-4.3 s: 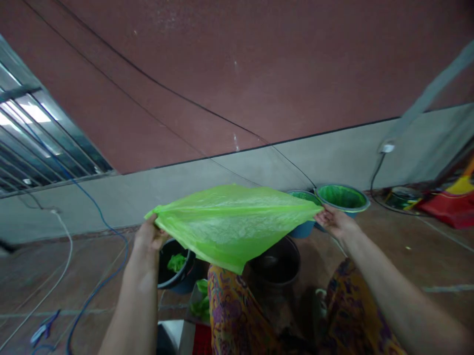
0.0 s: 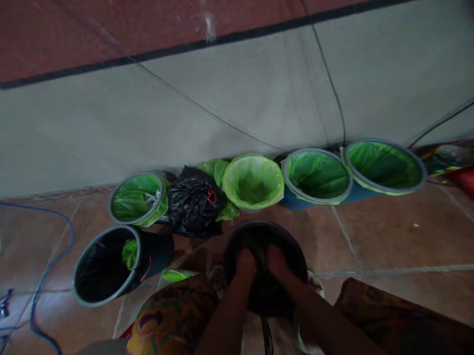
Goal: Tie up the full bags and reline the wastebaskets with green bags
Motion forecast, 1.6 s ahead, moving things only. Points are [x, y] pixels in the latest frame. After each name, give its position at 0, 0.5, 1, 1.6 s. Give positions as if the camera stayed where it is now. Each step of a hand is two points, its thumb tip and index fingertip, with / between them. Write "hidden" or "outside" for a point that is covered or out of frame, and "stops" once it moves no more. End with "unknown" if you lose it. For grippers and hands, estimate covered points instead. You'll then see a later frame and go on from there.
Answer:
green plastic bag: [261, 258] [263, 261] [266, 275] [262, 276]
left hand: [253, 257]/[253, 253] [202, 249]/[207, 249] [249, 274]/[257, 257] [238, 245]/[243, 248]

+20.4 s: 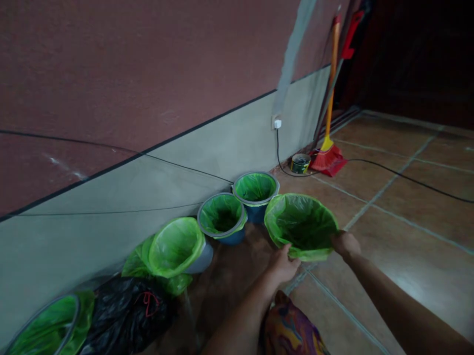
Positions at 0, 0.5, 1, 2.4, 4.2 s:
green plastic bag: hidden [302, 225] [297, 233] hidden [300, 243]
dark brown wastebasket: hidden [301, 235] [294, 248] hidden [295, 257]

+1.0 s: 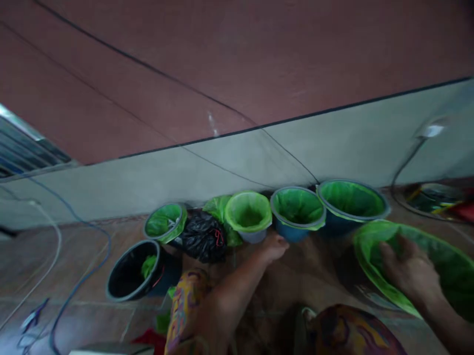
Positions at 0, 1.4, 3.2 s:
green plastic bag: [418, 266] hidden [418, 279]
blue wastebasket with gray rim and black liner: [142, 270] [96, 282] [239, 291]
left hand: [289, 248]/[289, 246] [109, 314]/[112, 323] [216, 300]/[213, 304]
right hand: [379, 243]/[394, 239] [145, 252]/[155, 251] [272, 302]/[273, 303]

